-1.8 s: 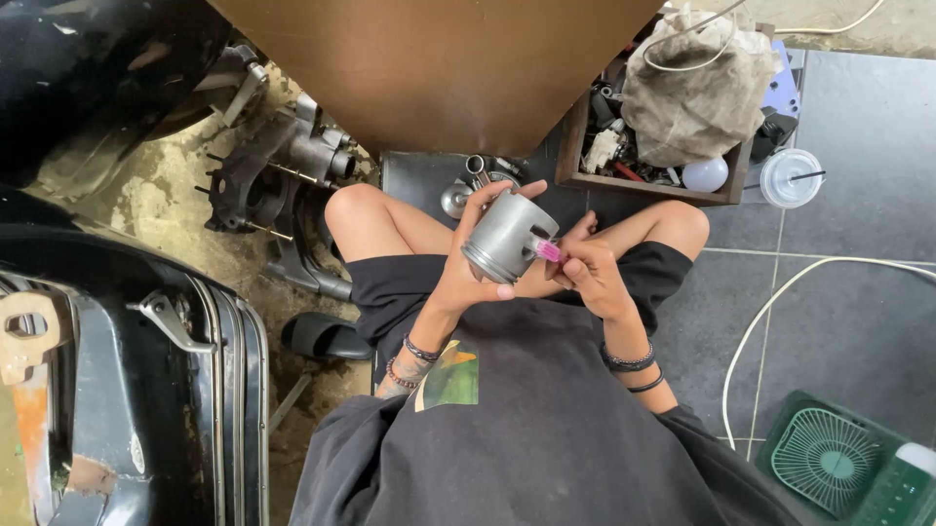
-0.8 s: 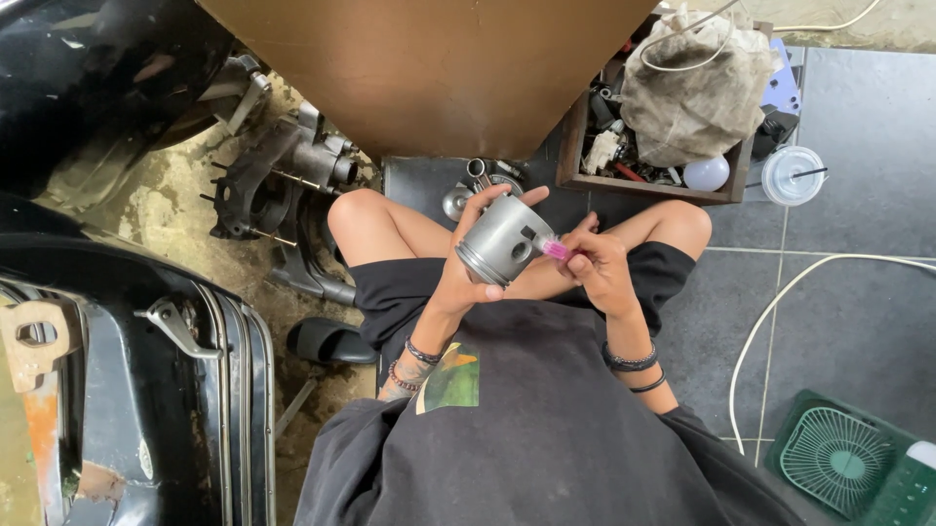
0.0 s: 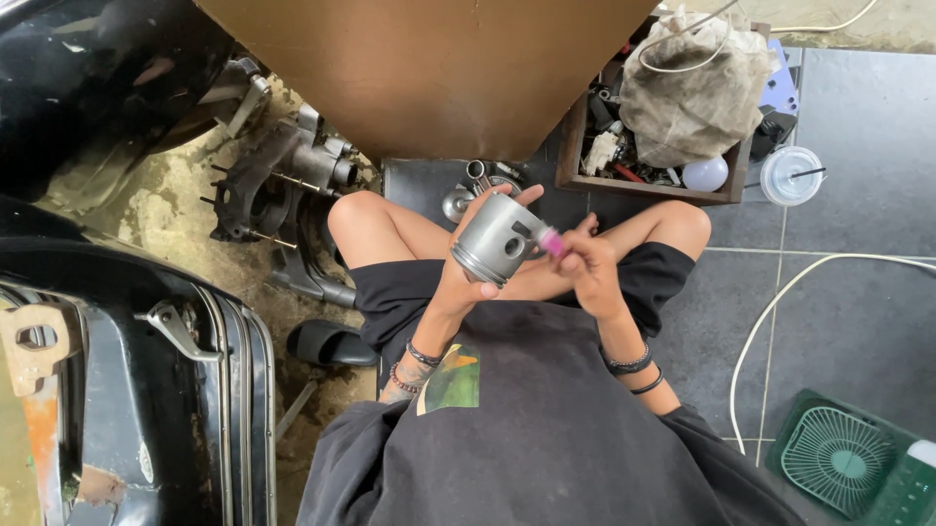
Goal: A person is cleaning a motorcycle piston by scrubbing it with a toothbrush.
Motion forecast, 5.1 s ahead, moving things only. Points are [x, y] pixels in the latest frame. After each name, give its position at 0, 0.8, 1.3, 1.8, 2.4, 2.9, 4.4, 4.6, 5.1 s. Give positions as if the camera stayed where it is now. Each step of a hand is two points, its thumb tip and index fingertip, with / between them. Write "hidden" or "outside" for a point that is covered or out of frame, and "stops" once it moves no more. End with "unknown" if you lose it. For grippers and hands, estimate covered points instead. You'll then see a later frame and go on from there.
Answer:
pink toothbrush: [560, 251] [563, 264] [557, 269] [527, 295] [560, 260] [548, 276] [549, 272] [547, 274] [532, 291]
left hand: [497, 300]/[509, 183] [479, 308]/[515, 193] [486, 312]/[510, 191] [477, 305]/[508, 193] [477, 312]/[508, 192] [471, 311]/[512, 194] [471, 301]/[509, 192] [477, 306]/[507, 193] [477, 306]/[507, 194]
right hand: [567, 261]/[549, 265] [565, 275]/[555, 270] [554, 293]/[550, 275] [525, 309]/[530, 300] [566, 273]/[551, 271] [546, 291]/[542, 277] [552, 286]/[541, 279] [547, 284]/[541, 282] [530, 300]/[535, 297]

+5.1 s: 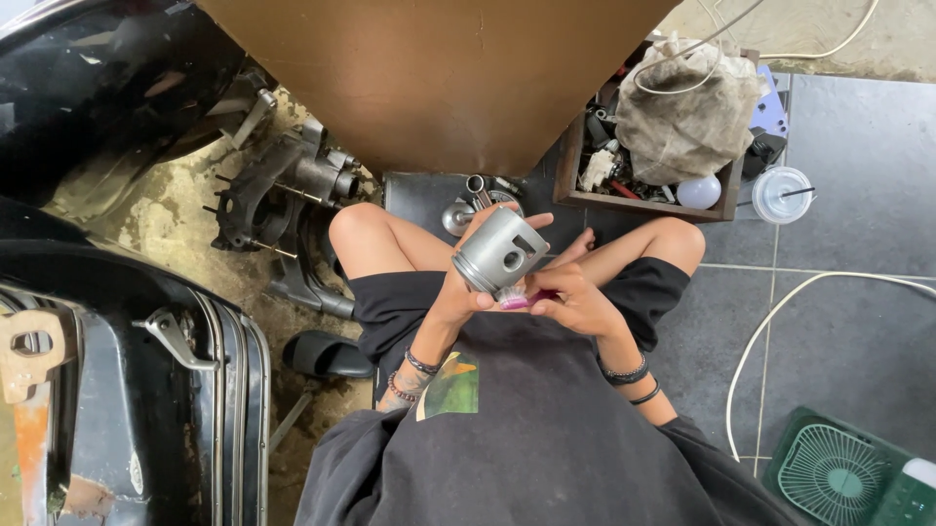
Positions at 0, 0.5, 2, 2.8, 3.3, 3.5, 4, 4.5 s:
silver metal piston: [500, 253] [501, 252] [502, 255] [504, 252] [504, 248] [507, 247] [492, 248] [496, 230]
pink toothbrush: [532, 300] [538, 294] [562, 267] [548, 276] [538, 279] [556, 274] [551, 308] [564, 266]
left hand: [480, 312]/[510, 204] [498, 315]/[508, 200] [503, 320]/[517, 204] [517, 314]/[506, 201] [523, 306]/[505, 197] [511, 305]/[513, 197] [462, 305]/[505, 199] [478, 299]/[506, 173]
right hand: [531, 308]/[535, 306] [544, 304]/[540, 302] [570, 279]/[553, 285] [556, 289]/[544, 290] [534, 294]/[538, 287] [566, 277]/[544, 286] [545, 332]/[539, 342] [549, 301]/[533, 268]

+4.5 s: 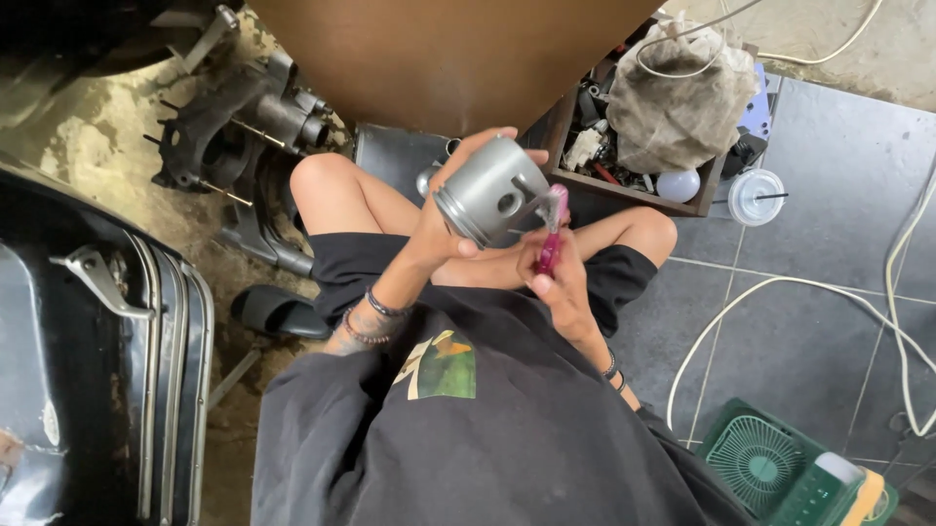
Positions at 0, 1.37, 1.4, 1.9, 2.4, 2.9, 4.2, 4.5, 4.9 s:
silver metal piston: [491, 193] [516, 209] [513, 208] [516, 211] [512, 217] [510, 219] stops
pink toothbrush: [551, 241] [514, 274] [511, 273] [515, 273] [509, 279] [539, 267] [551, 263] [560, 259] [564, 256]
left hand: [465, 266]/[507, 131] [471, 253]/[542, 159] [466, 250]/[540, 157] [485, 259]/[536, 162] [460, 274]/[553, 169] [451, 264]/[545, 167] [448, 266]/[550, 172] [444, 263]/[547, 171] [449, 270]/[551, 171]
right hand: [533, 275]/[518, 239] [513, 287]/[493, 288] [510, 289]/[491, 290] [512, 291]/[494, 292] [510, 293]/[504, 286] [542, 279]/[521, 277] [554, 280]/[529, 280] [568, 273]/[533, 283] [572, 272]/[536, 281]

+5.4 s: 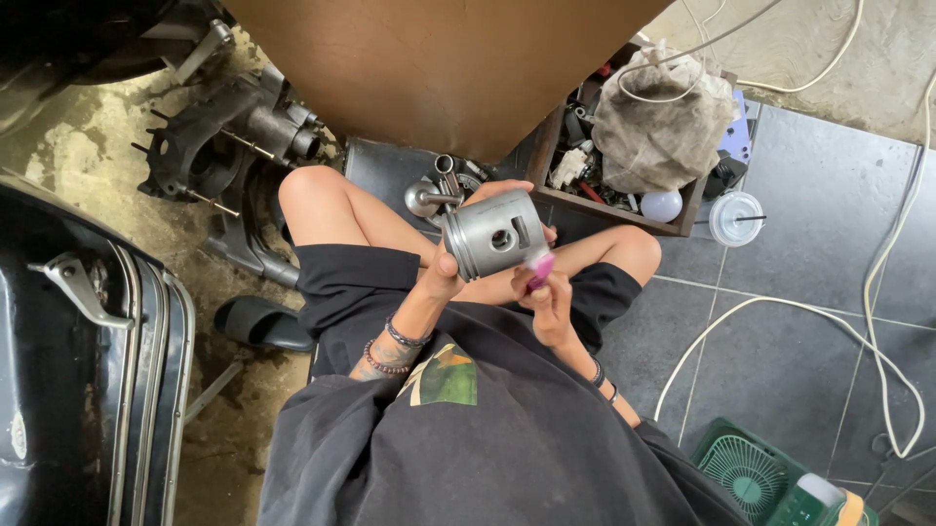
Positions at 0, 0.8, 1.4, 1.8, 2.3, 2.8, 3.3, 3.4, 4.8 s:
pink toothbrush: [537, 278] [506, 291] [551, 270] [540, 273] [544, 270] [547, 276] [548, 283] [537, 287] [530, 287]
left hand: [431, 272]/[530, 184] [432, 274]/[537, 184] [444, 277]/[533, 182] [436, 277]/[533, 185] [436, 286]/[539, 196] [445, 281]/[538, 192] [457, 285]/[539, 183] [463, 286]/[537, 181] [468, 289]/[538, 183]
right hand: [545, 289]/[514, 299] [519, 304]/[501, 309] [561, 284]/[521, 288] [550, 289]/[517, 293] [550, 283]/[518, 291] [555, 287]/[517, 289] [559, 294]/[528, 285] [540, 299]/[512, 301] [544, 297]/[512, 297]

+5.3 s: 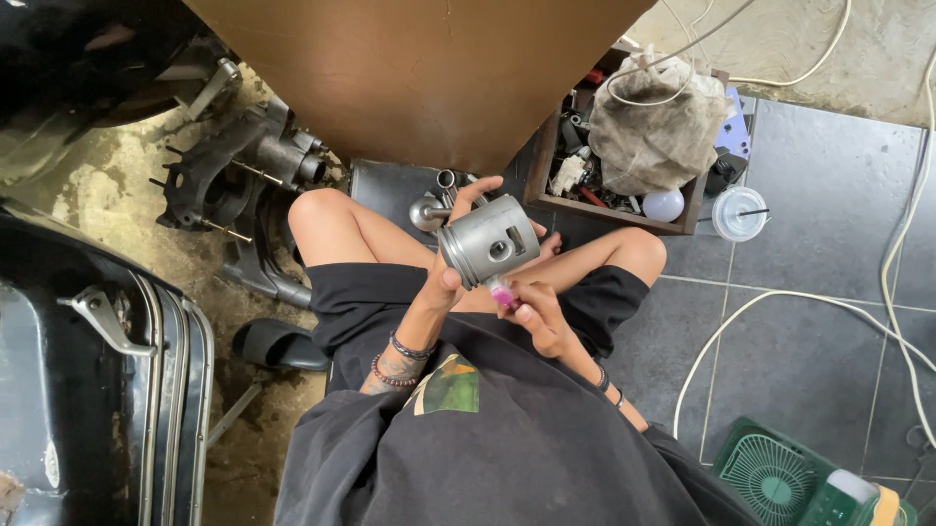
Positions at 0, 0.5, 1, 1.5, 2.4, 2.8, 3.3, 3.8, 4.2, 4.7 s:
silver metal piston: [490, 241] [500, 262] [526, 322] [568, 349] [732, 295] [761, 228] [597, 173] [543, 171] [550, 172] [553, 159]
pink toothbrush: [507, 300] [552, 294] [570, 319] [612, 326] [606, 292] [654, 267] [706, 224] [643, 208] [647, 198] [645, 208]
left hand: [449, 291]/[507, 177] [452, 309]/[508, 221] [511, 352]/[532, 276] [565, 391]/[581, 316] [714, 329]/[754, 255] [791, 218]/[818, 191] [584, 102]/[649, 115] [525, 106]/[588, 126] [544, 110]/[597, 123] [544, 99]/[602, 113]
right hand: [519, 309]/[498, 316] [569, 314]/[523, 304] [562, 354]/[560, 278] [598, 339]/[604, 298] [619, 258]/[635, 241] [710, 240]/[730, 210] [702, 247]/[730, 230] [683, 211]/[664, 204] [684, 204]/[668, 197] [681, 214]/[657, 213]

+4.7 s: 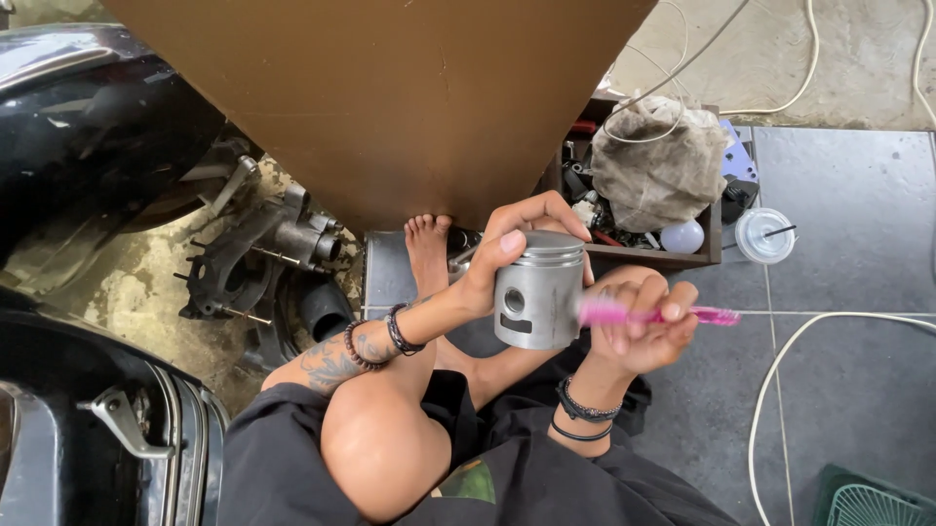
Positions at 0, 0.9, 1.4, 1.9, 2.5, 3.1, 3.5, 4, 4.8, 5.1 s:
silver metal piston: [540, 291] [547, 296] [543, 247] [542, 233] [567, 260] [556, 254] [562, 258] [556, 257] [552, 264] [549, 270]
pink toothbrush: [660, 314] [665, 323] [666, 318] [665, 314] [661, 331] [681, 326] [668, 331] [663, 338] [646, 332] [654, 339]
left hand: [517, 236]/[585, 234] [533, 240]/[596, 241] [487, 190]/[582, 189] [490, 193]/[555, 172] [552, 244]/[580, 202] [537, 233]/[571, 194] [544, 245]/[573, 196] [530, 244]/[565, 190] [525, 257]/[562, 200] [520, 259]/[563, 205]
right hand: [702, 317]/[674, 318] [709, 324]/[673, 320] [715, 326]/[685, 310] [685, 332]/[666, 305] [645, 328]/[624, 301] [707, 337]/[666, 311] [689, 352]/[647, 311] [696, 365]/[654, 321] [648, 340]/[617, 305] [656, 345]/[628, 317]

